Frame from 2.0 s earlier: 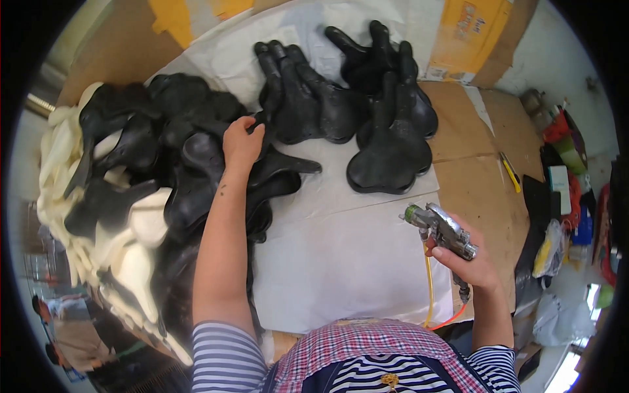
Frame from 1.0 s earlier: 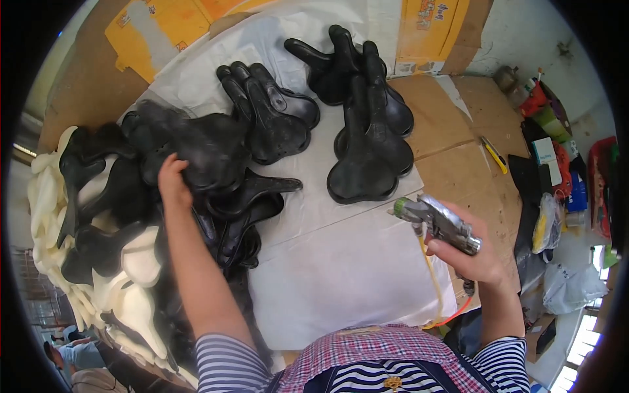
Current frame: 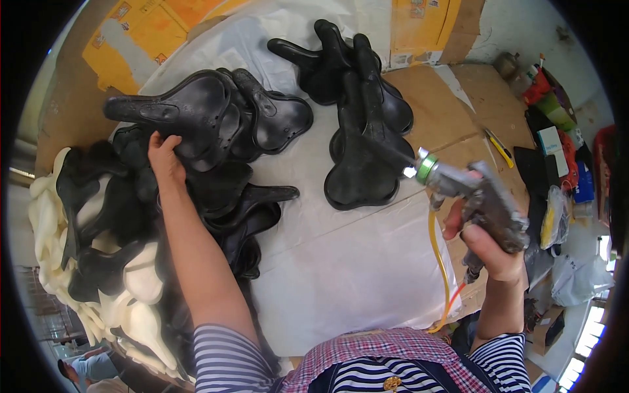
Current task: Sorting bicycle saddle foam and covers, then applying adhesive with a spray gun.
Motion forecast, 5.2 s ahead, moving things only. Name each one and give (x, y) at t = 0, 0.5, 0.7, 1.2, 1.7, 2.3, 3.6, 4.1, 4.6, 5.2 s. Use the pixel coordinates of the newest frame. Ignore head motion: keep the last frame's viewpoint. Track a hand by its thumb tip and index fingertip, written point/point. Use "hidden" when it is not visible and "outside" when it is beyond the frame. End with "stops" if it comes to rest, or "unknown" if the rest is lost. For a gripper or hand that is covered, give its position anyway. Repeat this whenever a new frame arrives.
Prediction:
metal spray gun: (480, 198) (428, 228) (425, 212) (414, 215) (454, 194) (412, 209) (447, 243) (511, 289) (516, 298) (526, 283)
black saddle shell stack: (277, 114) (262, 111) (166, 126) hidden hidden hidden hidden hidden hidden hidden
black saddle shell stack: hidden hidden (254, 127) (225, 108) (162, 132) hidden hidden hidden hidden hidden
black saddle shell: hidden hidden hidden hidden hidden hidden (256, 110) (247, 116) (344, 168) (372, 138)
left hand: (182, 135)/(171, 120) (258, 128)/(249, 112) (171, 144)/(158, 127) (220, 130)/(218, 115) (154, 158)/(141, 142) (248, 119)/(245, 103) (230, 123)/(227, 113) (228, 131)/(228, 118) (326, 181)/(325, 170) (355, 142)/(353, 130)
right hand: (463, 233)/(460, 177) (422, 253)/(420, 211) (417, 244)/(415, 197) (408, 242)/(404, 203) (439, 238)/(441, 170) (406, 233)/(402, 200) (435, 276)/(437, 228) (495, 318)/(505, 271) (509, 318)/(515, 278) (516, 303)/(519, 267)

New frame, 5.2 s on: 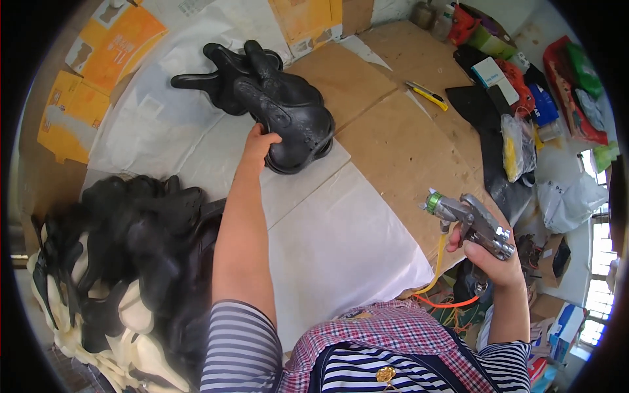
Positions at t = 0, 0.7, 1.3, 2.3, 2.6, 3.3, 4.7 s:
metal spray gun: (474, 222) (454, 199) (455, 175) (481, 150) (440, 175) (412, 160) (408, 137)
black saddle shell: (293, 128) (243, 129) (261, 119) hidden hidden hidden hidden
black saddle shell stack: (290, 86) (290, 86) (290, 86) (290, 86) (295, 88) (232, 84) hidden
black saddle shell stack: (228, 77) (228, 77) (228, 77) (228, 77) (228, 77) (228, 77) (238, 102)
left hand: (276, 137)/(275, 126) (227, 147)/(228, 134) (245, 129)/(241, 112) (175, 141)/(174, 136) (276, 104)/(267, 97) (214, 118)/(211, 105) (238, 128)/(223, 116)
right hand: (465, 247)/(460, 206) (444, 222)/(439, 189) (444, 196)/(440, 167) (464, 177)/(463, 132) (430, 195)/(428, 160) (407, 186)/(404, 147) (402, 163)/(400, 127)

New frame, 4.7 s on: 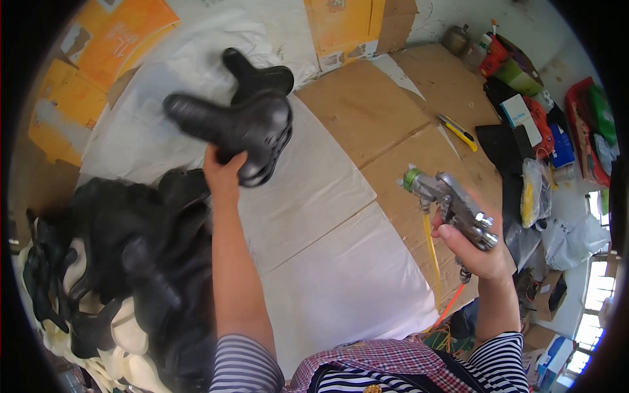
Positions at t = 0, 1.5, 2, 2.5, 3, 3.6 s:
metal spray gun: (452, 204) (423, 218) (448, 260) (445, 323) (432, 229) (430, 219)
black saddle shell: (258, 79) (329, 114) (251, 152) (42, 299) hidden hidden
black saddle cover: hidden hidden hidden hidden (97, 353) (101, 281)
left hand: (241, 153)/(225, 136) (299, 142)/(295, 118) (221, 173)/(222, 165) (55, 315)/(57, 287) (164, 313)/(155, 311) (63, 334)/(67, 323)
right hand: (441, 235)/(443, 189) (416, 241)/(417, 205) (440, 290)/(435, 247) (435, 343)/(433, 312) (433, 241)/(438, 214) (431, 234)/(430, 210)

